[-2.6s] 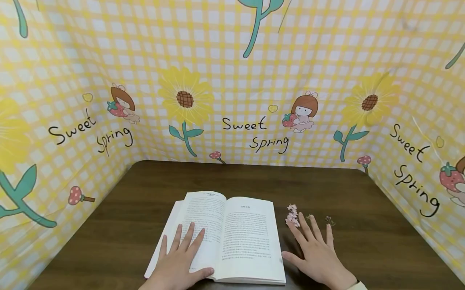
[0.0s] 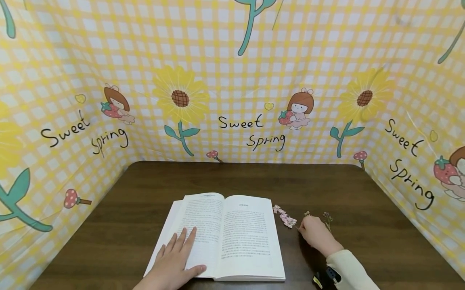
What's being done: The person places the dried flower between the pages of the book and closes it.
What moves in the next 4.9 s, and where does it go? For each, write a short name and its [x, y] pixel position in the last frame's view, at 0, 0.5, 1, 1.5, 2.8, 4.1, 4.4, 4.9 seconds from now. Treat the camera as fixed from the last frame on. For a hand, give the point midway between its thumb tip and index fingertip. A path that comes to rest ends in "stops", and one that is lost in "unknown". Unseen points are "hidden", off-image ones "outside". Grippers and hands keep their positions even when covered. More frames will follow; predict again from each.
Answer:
pink dried flower sprig: [286, 217] [288, 218] [290, 214] [291, 206] [256, 210] [241, 226] stops
right hand: [292, 230] [293, 230] [294, 227] [292, 223] [256, 232] [241, 247] stops

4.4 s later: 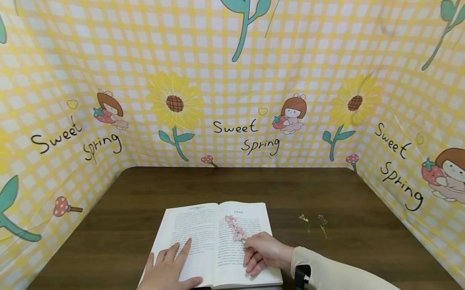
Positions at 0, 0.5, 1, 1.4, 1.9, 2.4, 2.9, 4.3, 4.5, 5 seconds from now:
right hand: [235, 250] [237, 249] [238, 246] [244, 243] [259, 249] [266, 264] [267, 264] [257, 247] stops

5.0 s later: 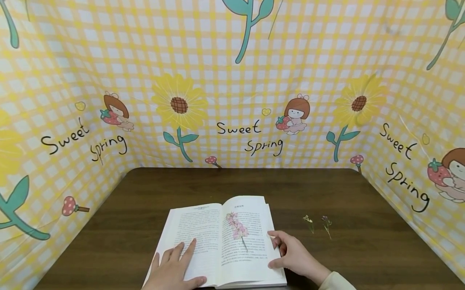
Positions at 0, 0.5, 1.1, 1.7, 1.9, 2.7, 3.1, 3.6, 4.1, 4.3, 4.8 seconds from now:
right hand: [260, 247] [263, 244] [263, 240] [253, 236] [245, 241] [219, 265] [207, 277] [196, 289] outside outside outside

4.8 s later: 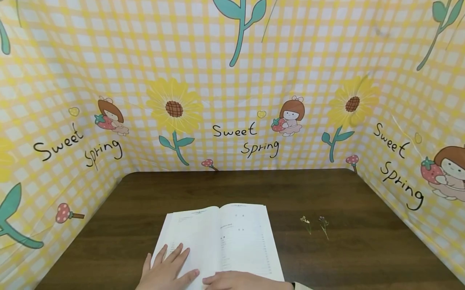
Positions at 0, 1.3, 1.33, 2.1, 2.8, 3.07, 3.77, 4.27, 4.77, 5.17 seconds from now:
small yellow dried flower sprig: [306, 222] [306, 222] [306, 222] [306, 222] [306, 222] [305, 221] [299, 227] [297, 230] [296, 231] [293, 227]
right hand: outside [274, 242] [275, 241] [297, 231] [301, 231] [303, 231] [305, 233] [305, 234] [303, 237] [299, 235]

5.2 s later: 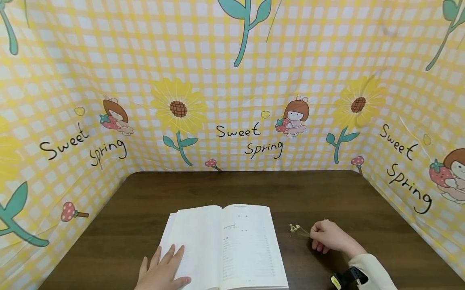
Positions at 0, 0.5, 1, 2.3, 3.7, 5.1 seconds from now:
small yellow dried flower sprig: [297, 229] [289, 221] [269, 222] [239, 235] stops
right hand: [303, 237] [291, 231] [270, 232] [241, 243] [255, 246] [268, 262]

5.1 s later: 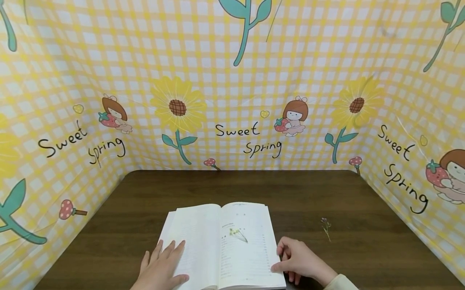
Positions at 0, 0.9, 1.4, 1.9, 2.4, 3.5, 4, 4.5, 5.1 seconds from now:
right hand: [266, 260] [260, 254] [258, 258] [259, 262] [262, 262] [264, 257] [264, 245] [262, 232] [247, 220]

